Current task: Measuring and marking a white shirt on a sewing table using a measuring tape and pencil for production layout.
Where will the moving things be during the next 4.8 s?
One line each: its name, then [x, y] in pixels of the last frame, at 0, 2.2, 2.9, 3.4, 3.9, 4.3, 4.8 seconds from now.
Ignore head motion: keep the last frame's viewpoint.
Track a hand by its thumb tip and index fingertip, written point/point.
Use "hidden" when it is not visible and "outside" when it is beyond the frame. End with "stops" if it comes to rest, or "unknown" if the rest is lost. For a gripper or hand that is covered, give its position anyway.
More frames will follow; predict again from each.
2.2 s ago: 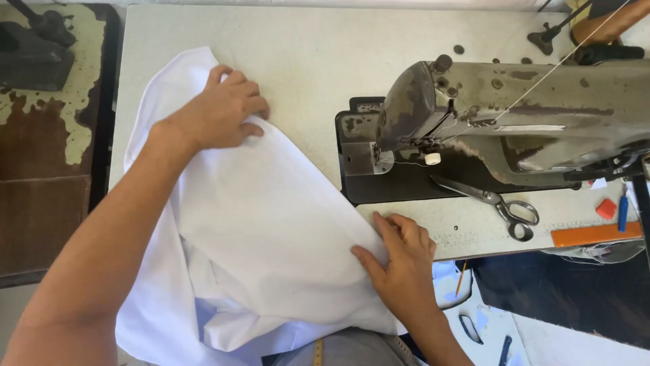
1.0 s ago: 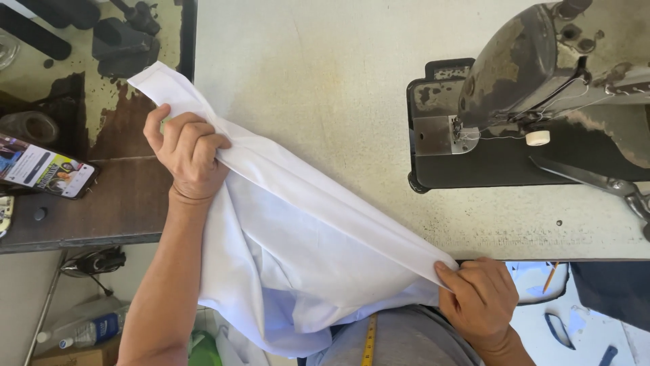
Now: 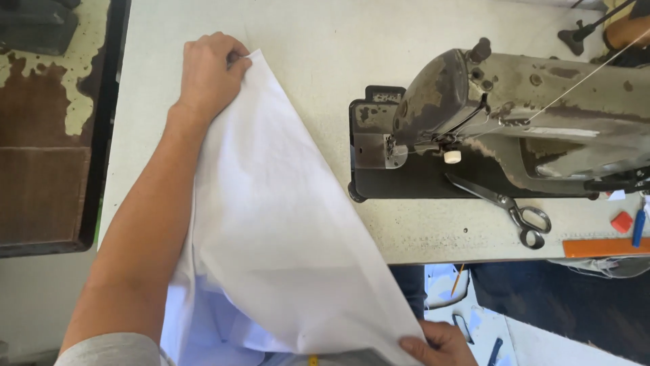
white shirt being marked: [279, 224] [238, 176] [250, 174] [208, 189] [231, 177] [217, 166] [233, 169]
left hand: [246, 63]/[246, 62] [124, 104]/[110, 92] unknown
right hand: [402, 340]/[393, 334] [350, 340]/[347, 342] [365, 307]/[346, 305] [293, 220]/[300, 172] [287, 226]/[304, 174] [287, 223]/[302, 171] [299, 237]/[300, 193]

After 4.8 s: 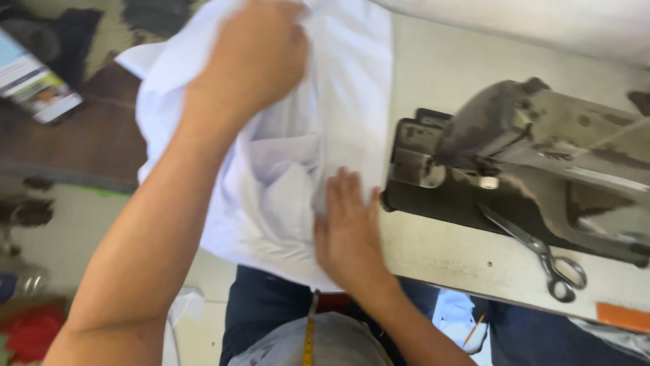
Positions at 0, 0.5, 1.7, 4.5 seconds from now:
white shirt being marked: [279, 142] [286, 182] stops
yellow pencil: [473, 331] [473, 331] hidden outside
left hand: [291, 35]/[296, 34] [394, 61]/[379, 24] unknown
right hand: [320, 219]/[330, 180] [316, 218]/[334, 173] outside [531, 364]/[498, 351]

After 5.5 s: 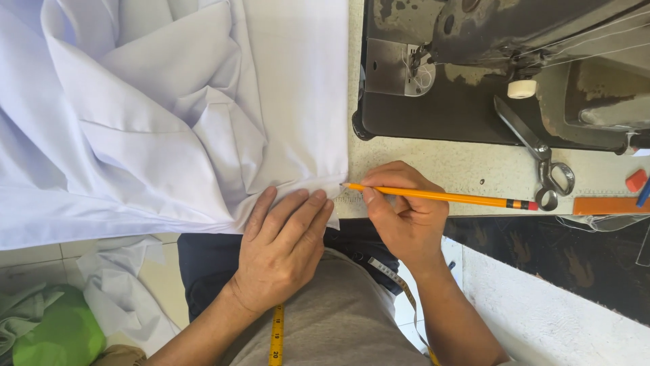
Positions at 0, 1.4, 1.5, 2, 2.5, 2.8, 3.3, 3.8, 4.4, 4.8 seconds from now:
yellow pencil: [442, 196] [505, 252] [463, 260] [343, 258] [394, 314] [352, 279] [359, 271] [497, 217] [445, 168] [446, 168]
yellow measuring tape: [276, 336] [276, 336] [276, 336] [336, 291] [389, 355] [347, 267] [341, 237] [344, 211] [340, 184] [345, 177]
left hand: [317, 220]/[331, 203] [265, 283]/[271, 272] [244, 269]/[245, 294] [326, 304]/[346, 307] [371, 286]/[379, 282] [330, 174]/[317, 183] [331, 204]/[327, 168] [340, 206]/[331, 164] [332, 202]/[328, 155] [335, 198]/[328, 157]
right hand: [367, 187]/[365, 184] [431, 243]/[417, 238] [403, 260]/[391, 256] [336, 279]/[330, 284] [374, 340]/[366, 345] [344, 302]/[339, 301] [358, 285]/[348, 271] [475, 221]/[432, 206] [389, 154]/[384, 142] [391, 156]/[386, 142]

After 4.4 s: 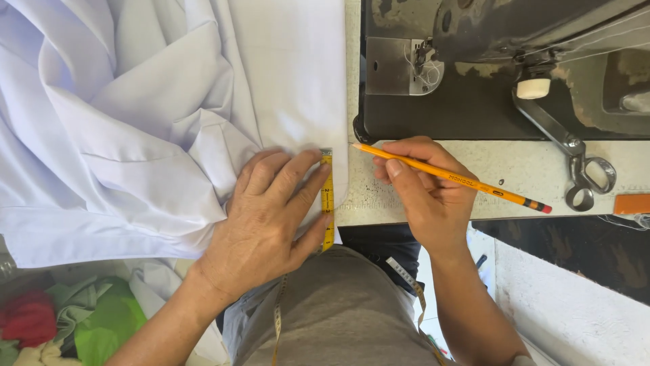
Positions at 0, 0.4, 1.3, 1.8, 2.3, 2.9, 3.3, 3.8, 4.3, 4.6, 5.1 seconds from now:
yellow pencil: [452, 177] [453, 177] [445, 159] [440, 158] [437, 160] [441, 155] [436, 154] [439, 155] [460, 165] [396, 240] [391, 251]
yellow measuring tape: [327, 206] [332, 201] [328, 192] [323, 191] [327, 195] [329, 196] [328, 196] [326, 194] [327, 198] [330, 200] [336, 179]
left hand: [332, 214]/[327, 167] [335, 210]/[327, 169] [334, 203]/[327, 158] [334, 204]/[325, 157] [333, 204]/[326, 159] [335, 207]/[326, 164] [335, 208]/[327, 167] [335, 207]/[327, 164] [334, 210]/[326, 168] [328, 196]/[329, 151] [335, 166]/[332, 101]
right hand: [392, 163]/[386, 150] [393, 164]/[388, 150] [376, 147]/[371, 141] [373, 147]/[368, 143] [373, 148]/[366, 143] [372, 143]/[369, 139] [371, 141]/[364, 138] [372, 145]/[368, 147] [393, 149]/[386, 137] [360, 202]/[352, 180] [358, 208]/[350, 190]

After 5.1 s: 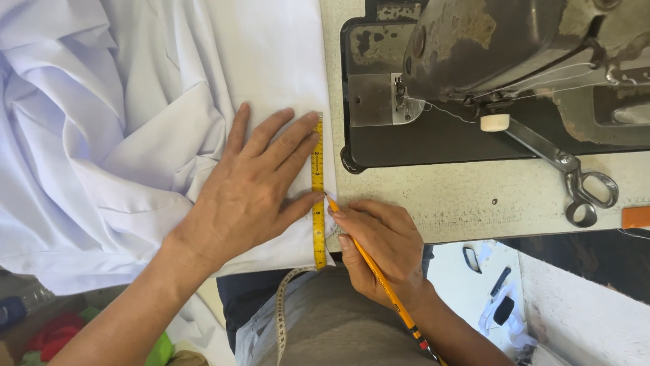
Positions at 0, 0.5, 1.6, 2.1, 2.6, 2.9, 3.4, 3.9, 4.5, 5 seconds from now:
yellow pencil: [378, 274] [374, 272] hidden hidden outside outside hidden hidden hidden hidden
yellow measuring tape: [319, 208] [315, 206] hidden hidden outside outside hidden hidden hidden hidden
left hand: [324, 193]/[317, 135] [317, 194]/[311, 142] outside unknown

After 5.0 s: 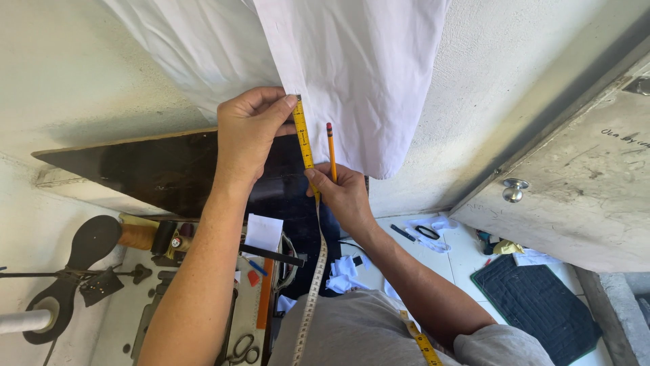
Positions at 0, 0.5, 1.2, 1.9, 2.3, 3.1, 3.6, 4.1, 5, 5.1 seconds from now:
yellow pencil: [332, 156] [269, 233] [247, 245] outside outside outside outside [320, 3] outside outside
yellow measuring tape: [310, 173] [240, 259] [219, 262] outside outside outside outside outside outside outside
left hand: [295, 96]/[295, 94] [182, 246]/[187, 242] [197, 256]/[201, 252] unknown
right hand: [307, 169]/[306, 173] [264, 259]/[268, 260] [227, 267]/[228, 273] outside outside outside outside [271, 10]/[266, 46] outside/[273, 38] outside/[271, 36]

